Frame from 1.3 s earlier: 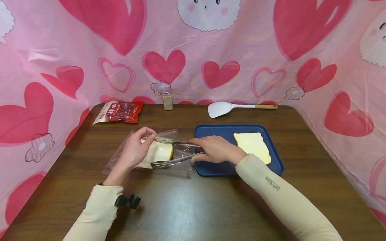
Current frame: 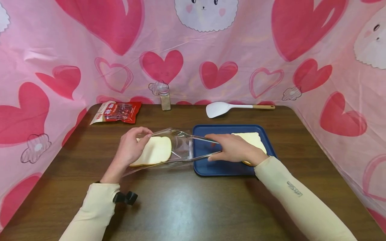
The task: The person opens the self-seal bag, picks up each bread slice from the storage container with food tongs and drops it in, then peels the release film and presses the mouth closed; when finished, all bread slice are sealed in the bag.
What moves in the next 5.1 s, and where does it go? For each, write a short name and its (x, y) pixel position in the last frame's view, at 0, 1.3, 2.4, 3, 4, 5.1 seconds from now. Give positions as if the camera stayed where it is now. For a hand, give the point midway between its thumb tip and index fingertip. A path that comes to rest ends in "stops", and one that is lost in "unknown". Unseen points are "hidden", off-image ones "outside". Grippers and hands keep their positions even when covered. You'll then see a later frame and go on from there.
metal food tongs: (202, 148) (266, 160) (267, 170) (265, 168) (265, 168) (271, 175)
slice of white bread: (252, 143) (252, 143) (252, 143) (248, 147) stops
right hand: (206, 150) (273, 166) (274, 180) (273, 177) (273, 178) (277, 185)

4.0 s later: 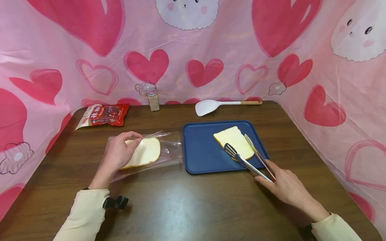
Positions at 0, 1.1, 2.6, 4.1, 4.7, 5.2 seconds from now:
metal food tongs: (253, 162) (259, 168) (252, 162) (233, 158) (223, 158) (221, 158)
slice of white bread: (233, 143) (235, 144) (227, 140) (198, 143) (186, 149) (184, 151)
right hand: (261, 172) (266, 178) (260, 170) (245, 168) (234, 165) (233, 164)

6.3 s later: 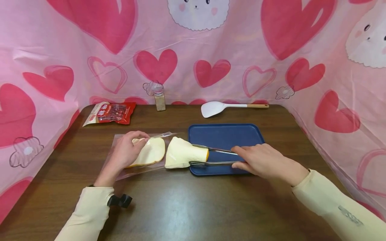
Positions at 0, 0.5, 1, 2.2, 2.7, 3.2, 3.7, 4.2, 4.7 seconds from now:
metal food tongs: (223, 157) (215, 155) (206, 153) (187, 149) (182, 149) (180, 149) (177, 148) (176, 147) (174, 146)
slice of white bread: (185, 153) (178, 154) (168, 153) (152, 151) (149, 152) (148, 152) stops
right hand: (234, 162) (226, 159) (217, 158) (195, 152) (190, 152) (189, 151) (186, 149) (184, 148) (183, 146)

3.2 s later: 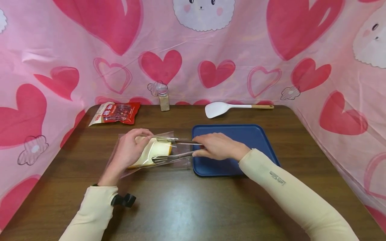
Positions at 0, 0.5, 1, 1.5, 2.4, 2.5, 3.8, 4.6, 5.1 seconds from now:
metal food tongs: (184, 149) (182, 148) (180, 146) (178, 146) (179, 149) (181, 148) (227, 144) (301, 144) (307, 149)
left hand: (149, 137) (150, 137) (150, 137) (149, 136) (151, 138) (150, 139) (154, 142) (157, 146) (157, 145)
right hand: (193, 151) (190, 149) (189, 148) (187, 146) (186, 147) (188, 147) (231, 146) (307, 148) (314, 157)

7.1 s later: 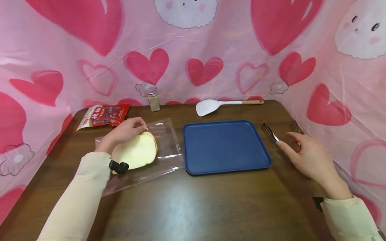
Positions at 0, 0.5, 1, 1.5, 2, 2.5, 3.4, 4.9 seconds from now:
slice of white bread: hidden (149, 130) (154, 125) (148, 115) (147, 120) (145, 122) (144, 125) hidden
slice of white bread: (138, 150) (134, 146) (144, 146) (148, 135) (147, 138) (146, 141) (144, 144) (142, 148)
clear self-seal plastic bag: (142, 154) (144, 143) (153, 140) (153, 130) (151, 130) (150, 132) (150, 132) (149, 136)
left hand: (144, 129) (133, 117) (132, 117) (120, 116) (117, 119) (115, 120) (114, 107) (124, 109)
right hand: (284, 140) (234, 141) (182, 133) (182, 113) (178, 110) (176, 112) (182, 108) (119, 108)

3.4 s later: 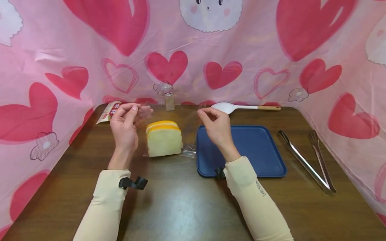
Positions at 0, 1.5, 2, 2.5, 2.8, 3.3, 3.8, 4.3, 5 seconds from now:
thin release film strip: hidden hidden hidden hidden hidden hidden hidden (160, 105) (198, 86)
left hand: (135, 104) (145, 107) (147, 110) (148, 108) (148, 107) (149, 110) (151, 112) (152, 110) (144, 106)
right hand: (200, 110) (141, 106) (147, 108) (146, 106) (147, 108) (147, 110) (150, 108) (161, 98) (208, 76)

